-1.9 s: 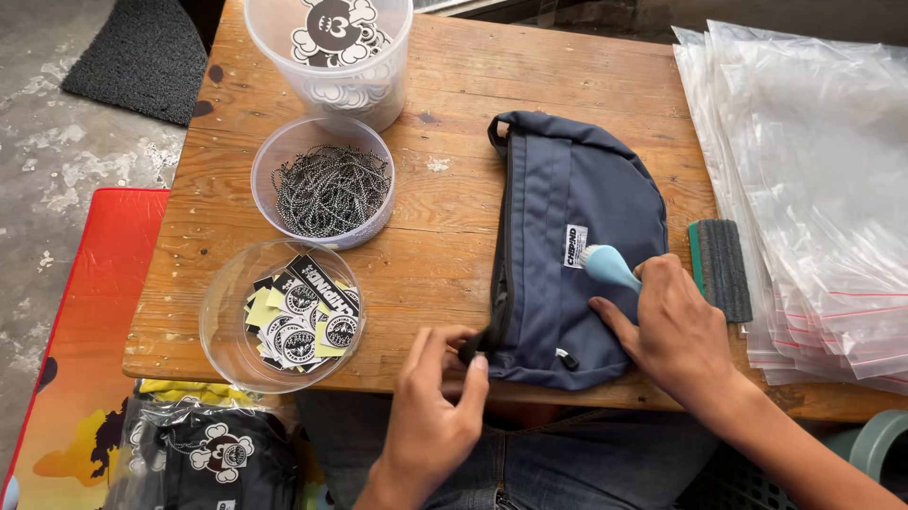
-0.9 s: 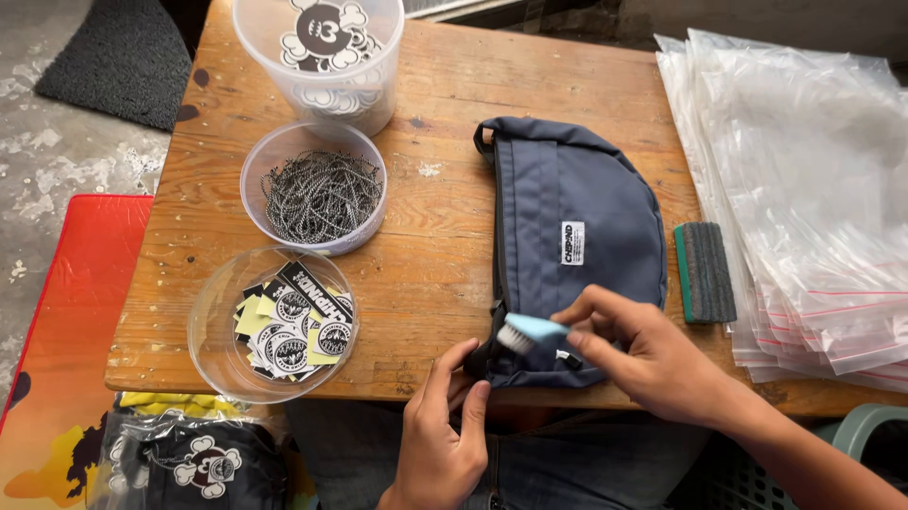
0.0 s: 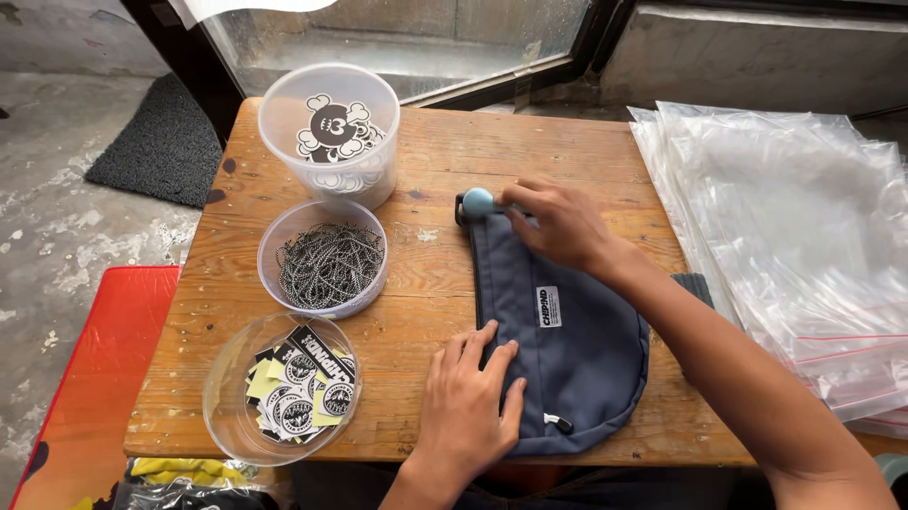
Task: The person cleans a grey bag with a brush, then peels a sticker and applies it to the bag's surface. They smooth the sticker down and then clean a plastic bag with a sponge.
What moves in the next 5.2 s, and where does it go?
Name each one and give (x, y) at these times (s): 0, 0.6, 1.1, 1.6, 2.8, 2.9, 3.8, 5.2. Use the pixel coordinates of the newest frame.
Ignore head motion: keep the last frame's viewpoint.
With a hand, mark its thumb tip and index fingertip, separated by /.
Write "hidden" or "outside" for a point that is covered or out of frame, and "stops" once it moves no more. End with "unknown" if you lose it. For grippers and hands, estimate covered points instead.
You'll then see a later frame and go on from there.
light blue brush: (504, 208) (555, 319) (583, 240) (541, 367) (626, 378) (654, 333) (632, 222) (546, 206)
left hand: (521, 385)/(514, 345) (533, 426)/(537, 404) (509, 430)/(509, 413) (484, 418)/(475, 389) (525, 427)/(502, 389) (524, 428)/(501, 390) (519, 429)/(501, 396) (520, 428)/(499, 398)
right hand: (509, 213)/(506, 207) (560, 330)/(547, 319) (580, 250)/(573, 234) (543, 375)/(532, 367) (630, 397)/(626, 382) (660, 347)/(663, 341) (632, 233)/(627, 222) (547, 219)/(538, 209)

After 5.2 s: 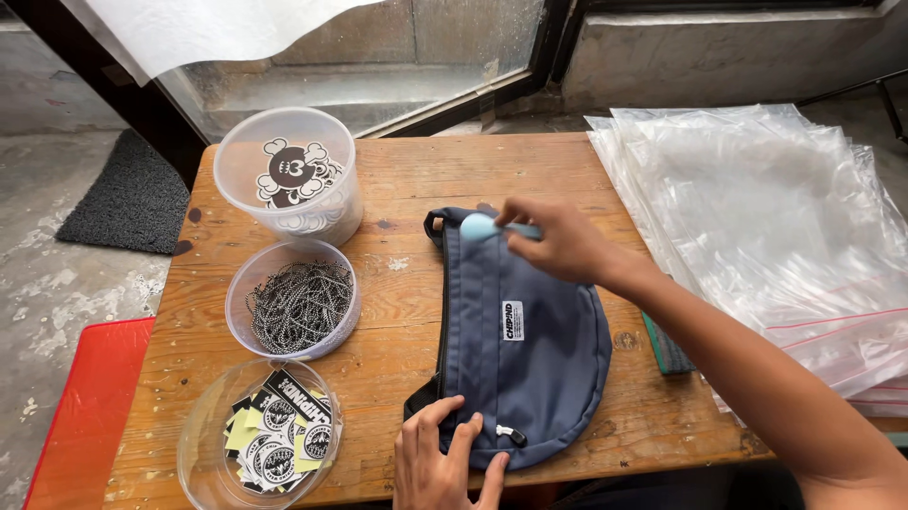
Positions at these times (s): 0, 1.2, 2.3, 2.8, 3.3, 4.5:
navy-grey zip bag: (521, 333) (537, 331) (572, 329) (521, 314) (502, 313) (518, 326)
light blue brush: (506, 228) (739, 302) (617, 224) stops
left hand: (504, 453)/(480, 424) (539, 464)/(519, 415) (574, 378)/(581, 342) (555, 385)/(538, 337) (539, 392)/(538, 343) (474, 425)/(475, 390)
right hand: (511, 239)/(501, 230) (783, 340)/(761, 307) (623, 262)/(635, 220) (596, 406)/(620, 362) (583, 390)/(588, 337) (607, 385)/(597, 368)

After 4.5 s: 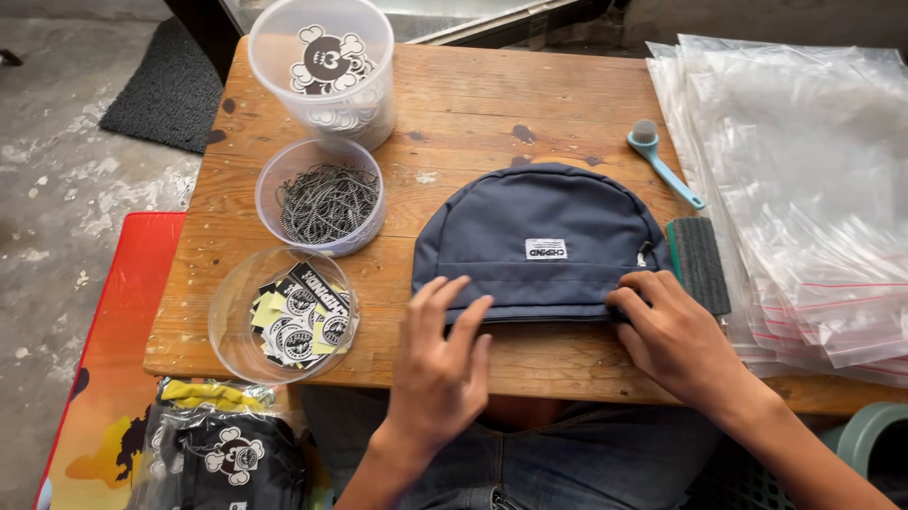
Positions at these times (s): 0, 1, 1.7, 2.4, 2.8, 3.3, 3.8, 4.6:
left hand: (484, 333)/(489, 299) (441, 344)/(423, 310) (447, 343)/(419, 294) (435, 338)/(408, 304) (436, 337)/(415, 307) (439, 338)/(416, 310) (434, 333)/(439, 296) (435, 343)/(433, 331)
right hand: (622, 320)/(615, 302) (460, 326)/(457, 320) (476, 332)/(472, 311) (437, 329)/(439, 327) (441, 322)/(440, 326) (446, 329)/(436, 334) (460, 312)/(456, 302) (445, 350)/(449, 341)

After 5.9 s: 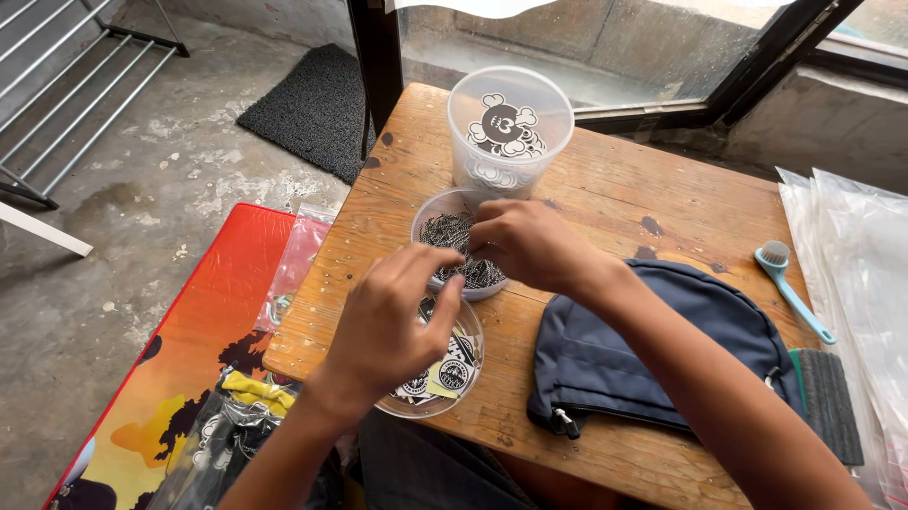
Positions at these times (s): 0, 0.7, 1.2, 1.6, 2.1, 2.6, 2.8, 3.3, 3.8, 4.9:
skull-and-crossbones tag: (501, 125) (501, 125) (516, 81) (653, 287) (716, 332) (739, 347) (740, 353) (748, 371) stops
metal ball chain: hidden hidden hidden hidden (778, 386) (770, 410) (766, 403) (765, 405) (772, 407) (771, 413)
left hand: (459, 279)/(466, 260) (481, 214)/(510, 148) (503, 209)/(513, 138) (681, 300)/(672, 247) (724, 333)/(712, 320) (745, 350)/(730, 351) (748, 357)/(727, 362) (758, 376)/(733, 385) stops
right hand: (477, 255)/(481, 255) (503, 98)/(535, 97) (524, 74)/(538, 77) (689, 282)/(690, 281) (790, 353)/(769, 355) (768, 378)/(764, 371) (774, 378)/(771, 376) (768, 383)/(772, 388) (778, 381)/(785, 386) (760, 381)/(758, 383)

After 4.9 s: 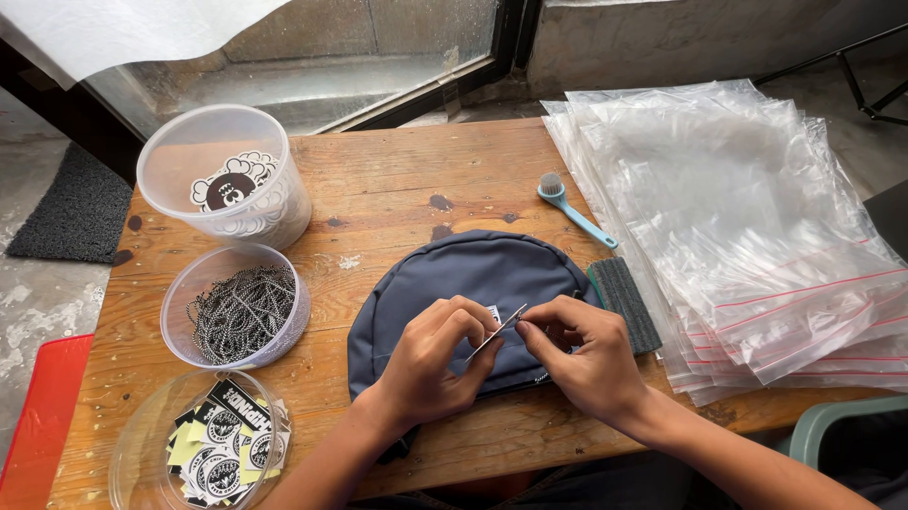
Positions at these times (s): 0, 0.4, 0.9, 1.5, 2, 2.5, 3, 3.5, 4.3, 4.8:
skull-and-crossbones tag: (495, 333) (497, 334) (496, 333) (495, 331) (492, 335) (488, 333) (410, 362) (381, 388) (377, 390) (353, 389)
metal ball chain: (538, 354) (541, 354) (543, 354) (537, 311) (542, 305) (539, 299) (466, 334) (423, 363) (403, 370) (407, 411)
left hand: (498, 337)/(475, 348) (497, 342)/(478, 351) (495, 335)/(480, 345) (495, 335)/(472, 345) (493, 333)/(475, 349) (493, 331)/(474, 350) (419, 373)/(400, 338) (423, 374)/(421, 376) (409, 380)/(411, 379) (399, 466)/(383, 443)
right hand: (521, 327)/(521, 330) (520, 326)/(523, 333) (523, 328)/(515, 309) (543, 301)/(535, 305) (565, 279)/(552, 275) (563, 276)/(553, 274) (468, 309)/(457, 313) (427, 361)/(417, 342) (403, 376)/(395, 370) (391, 414)/(383, 406)

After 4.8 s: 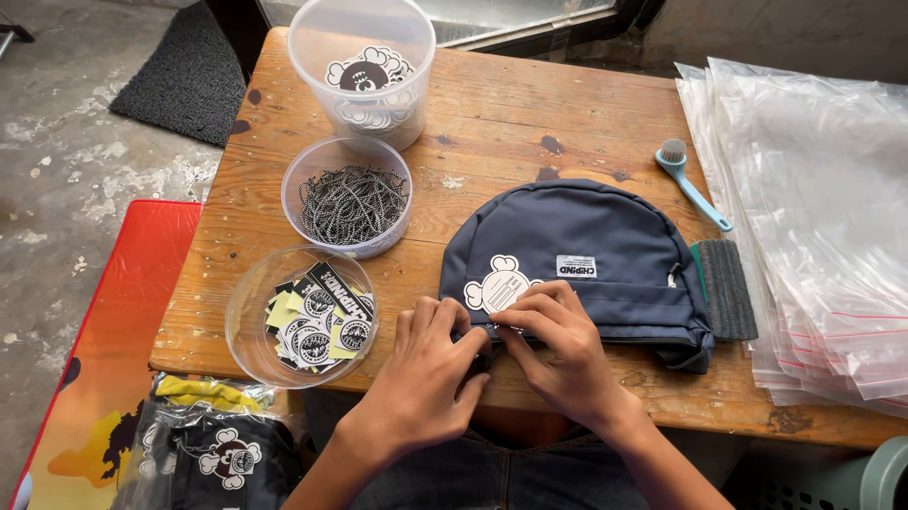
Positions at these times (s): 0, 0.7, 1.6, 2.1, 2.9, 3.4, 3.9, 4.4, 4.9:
metal ball chain: (508, 330) (565, 303) (475, 321) (485, 322) (481, 326) hidden hidden hidden hidden
left hand: (485, 379)/(474, 354) (468, 330)/(463, 327) (478, 313)/(467, 311) (475, 327)/(468, 314) (468, 342)/(466, 328) (455, 381)/(459, 365) (458, 391)/(464, 373) (455, 392)/(463, 374) (453, 381)/(459, 366)
right hand: (496, 327)/(493, 318) (485, 336)/(483, 338) (485, 336)/(485, 331) (482, 317)/(482, 319) (475, 330)/(477, 330) (467, 345)/(469, 351) (469, 354)/(491, 359) (467, 357)/(480, 356) (471, 355)/(483, 356)

